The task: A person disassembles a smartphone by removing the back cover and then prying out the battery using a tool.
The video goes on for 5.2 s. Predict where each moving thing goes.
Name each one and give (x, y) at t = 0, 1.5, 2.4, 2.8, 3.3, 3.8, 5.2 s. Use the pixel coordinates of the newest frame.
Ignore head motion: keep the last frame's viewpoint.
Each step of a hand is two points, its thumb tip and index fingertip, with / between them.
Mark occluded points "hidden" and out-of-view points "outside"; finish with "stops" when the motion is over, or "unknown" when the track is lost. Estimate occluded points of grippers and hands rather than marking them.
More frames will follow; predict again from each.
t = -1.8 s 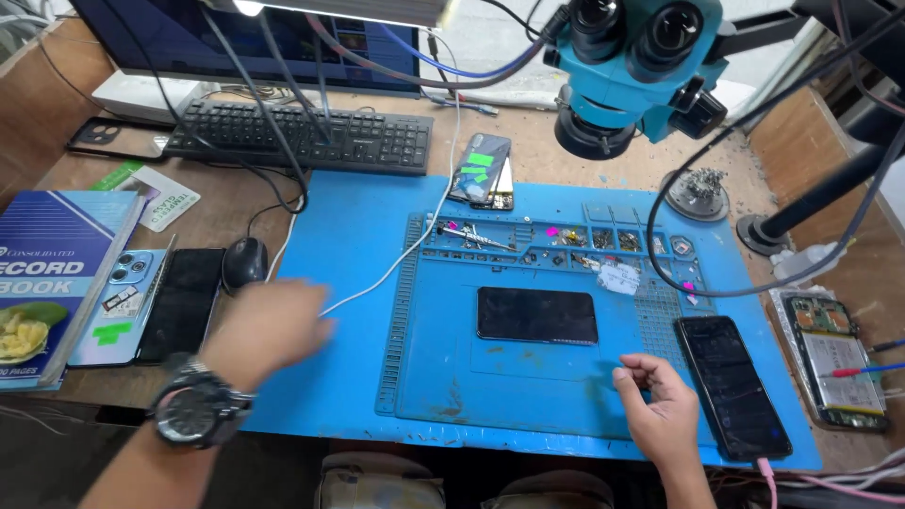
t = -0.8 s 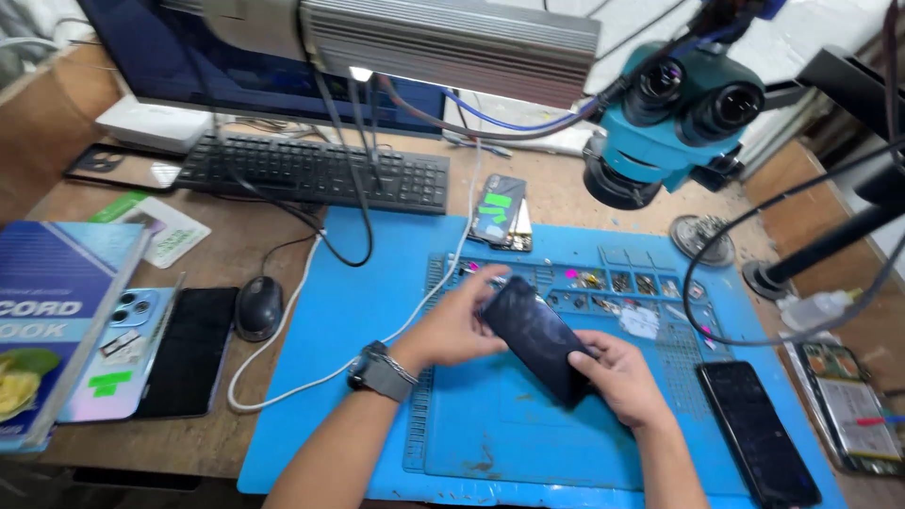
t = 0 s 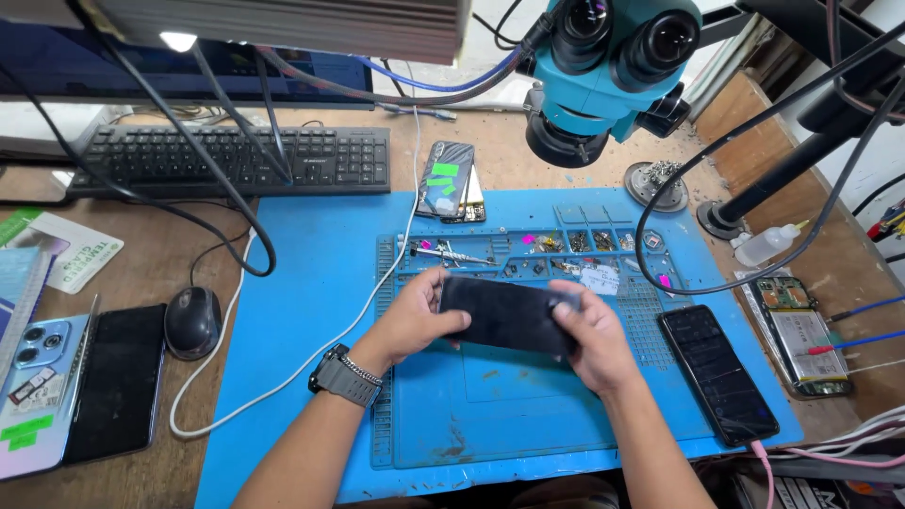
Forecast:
black smartphone: (509, 315) (530, 306) (540, 334) (541, 334) (542, 334) (540, 331) (523, 350)
left hand: (471, 318)/(467, 289) (514, 341)/(520, 291) (538, 395)/(538, 306) (537, 394)/(539, 311) (538, 396)/(539, 312) (529, 378)/(533, 314) (666, 337)/(674, 331)
right hand: (561, 313)/(555, 288) (540, 331)/(532, 278) (544, 371)/(520, 290) (544, 372)/(523, 289) (543, 373)/(524, 290) (541, 352)/(533, 293) (562, 322)/(576, 288)

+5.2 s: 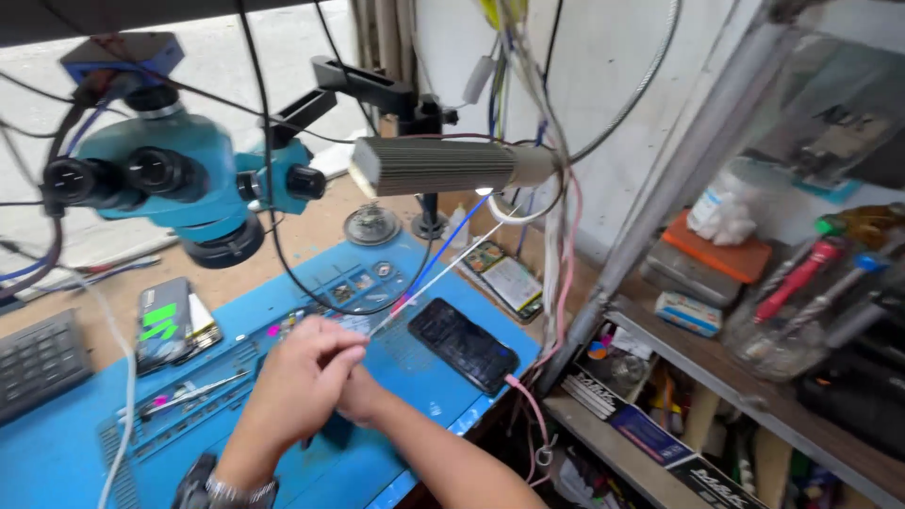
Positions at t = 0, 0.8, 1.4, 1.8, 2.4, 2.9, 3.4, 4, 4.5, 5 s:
black smartphone: (328, 421) (354, 330) (370, 313) (370, 317) (374, 321) (365, 325) (337, 339) (326, 346) (300, 379) (300, 385)
SIM ejector pin on white cord: (371, 335) (355, 295) (355, 299) (354, 302) (355, 299) (351, 304) hidden hidden hidden hidden
left hand: (356, 351)/(368, 341) (349, 296)/(355, 299) (352, 300)/(356, 306) (353, 301)/(355, 311) (352, 302)/(352, 311) (352, 306)/(345, 319) (295, 319)/(302, 313) (281, 339)/(290, 340) (251, 381)/(257, 382) (234, 399)/(230, 408)
right hand: (332, 379)/(336, 342) (320, 352)/(349, 312) (329, 345)/(358, 314) (326, 346)/(357, 314) (323, 347)/(369, 318) (330, 345)/(360, 326) (311, 371)/(348, 321) (301, 387)/(341, 320) (278, 426)/(313, 348) (282, 430)/(303, 356)

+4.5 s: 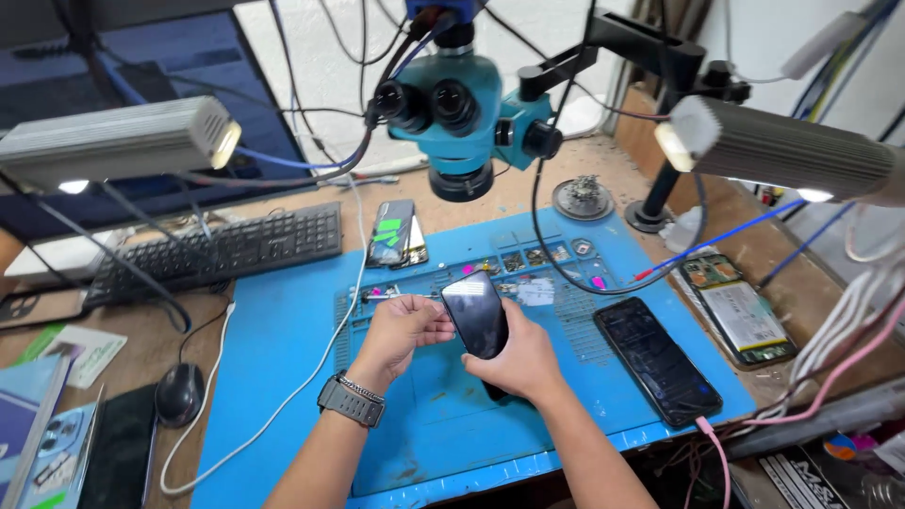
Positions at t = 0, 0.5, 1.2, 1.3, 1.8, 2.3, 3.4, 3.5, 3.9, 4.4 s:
black smartphone: (479, 325) (477, 330) (482, 328) (482, 328) (484, 326) (484, 327) (481, 326) (482, 326) (489, 322) (449, 350)
small SIM card tray: hidden (433, 316) (395, 320) (383, 328) (380, 345) (383, 345) (385, 344) (385, 345) (388, 344) hidden
left hand: (441, 310)/(445, 313) (425, 319)/(420, 324) (382, 320)/(377, 322) (371, 327)/(369, 327) (366, 342)/(369, 341) (367, 341)/(372, 339) (377, 338)/(383, 337) (376, 338)/(382, 337) (379, 335)/(385, 333) (419, 338)/(415, 299)
right hand: (453, 358)/(496, 301) (453, 362)/(486, 305) (462, 358)/(493, 304) (462, 358)/(493, 306) (468, 356)/(496, 304) (466, 355)/(495, 303) (462, 355)/(494, 302) (465, 356)/(496, 302) (469, 356)/(498, 301) (441, 386)/(441, 325)

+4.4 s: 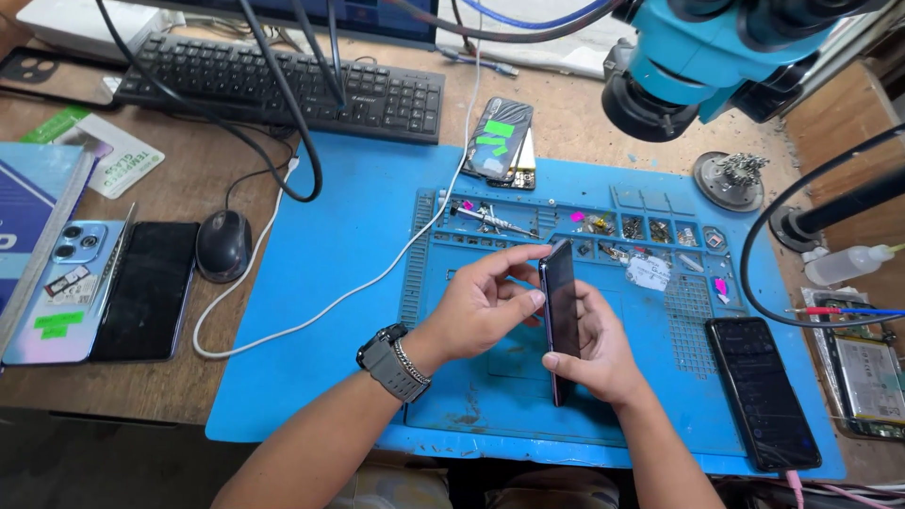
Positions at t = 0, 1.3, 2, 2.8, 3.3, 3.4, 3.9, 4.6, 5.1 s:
black smartphone: (561, 318) (556, 314) (609, 314) (621, 300) (618, 292) (611, 291) (582, 294) (525, 318) (585, 279)
left hand: (537, 295)/(544, 246) (522, 304)/(532, 254) (560, 366)/(547, 362) (565, 357)/(567, 343) (543, 339)/(550, 332) (541, 335)/(548, 327) (505, 316)/(512, 295) (481, 262)/(500, 241) (536, 339)/(551, 328)
right hand: (538, 353)/(548, 282) (529, 350)/(564, 276) (563, 337)/(606, 301) (632, 276)/(625, 292) (655, 272)/(608, 284) (648, 268)/(605, 286) (636, 272)/(643, 244) (547, 301)/(521, 294) (616, 278)/(616, 268)

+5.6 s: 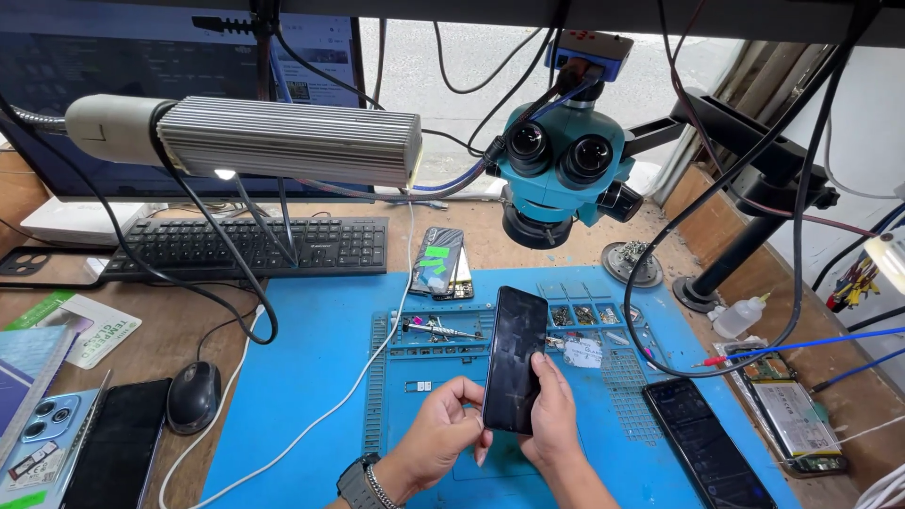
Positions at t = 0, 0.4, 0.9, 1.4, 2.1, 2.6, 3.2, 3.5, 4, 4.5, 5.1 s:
black smartphone: (515, 361) (529, 362) (544, 379) (491, 384) (441, 346) (444, 356) (453, 362) (463, 362) (470, 361) (470, 361) (419, 353)
left hand: (484, 419)/(482, 409) (501, 418)/(506, 402) (493, 421)/(489, 417) (440, 362)/(452, 361) (459, 368)/(447, 328) (463, 386)/(448, 325) (464, 404)/(432, 330) (464, 408)/(438, 328) (466, 412)/(445, 331) (466, 415)/(447, 336) (421, 359)/(438, 342)
right hand: (537, 354)/(522, 355) (557, 362)/(533, 367) (620, 343)/(590, 340) (550, 352)/(537, 345) (460, 420)/(469, 369) (475, 434)/(469, 380) (452, 441)/(436, 395) (446, 438)/(442, 380) (443, 435)/(441, 383) (445, 436)/(441, 388) (491, 418)/(469, 365)

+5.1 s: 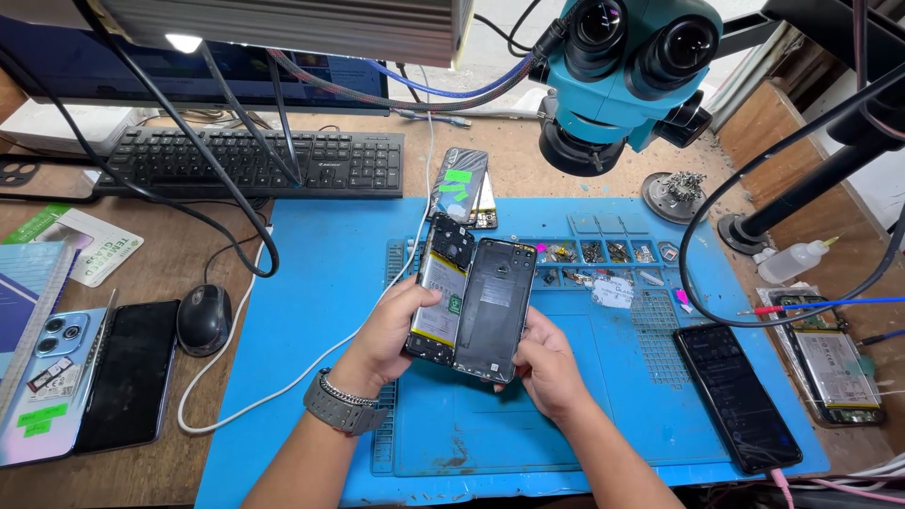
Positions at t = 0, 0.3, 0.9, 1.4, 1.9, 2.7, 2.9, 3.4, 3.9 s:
black smartphone: (440, 290) (439, 297) (477, 397) (459, 400) stops
dark phone back cover: (495, 310) (537, 295) (520, 306) (499, 350) (505, 335) (496, 341) (499, 343) (501, 354) (493, 374)
left hand: (440, 295)/(459, 277) (434, 296)/(444, 278) (474, 380)/(485, 353) (429, 275)/(449, 276) (459, 310)/(472, 307) (454, 315)/(468, 312) (457, 318)/(471, 315) (456, 317)/(470, 319) (454, 325)/(472, 331)
right hand: (512, 357)/(490, 302) (557, 327)/(543, 296) (548, 312)/(542, 283) (535, 313)/(521, 316) (595, 299)/(541, 291) (569, 323)/(546, 302) (578, 322)/(553, 299) (566, 302)/(561, 291) (507, 352)/(499, 336)

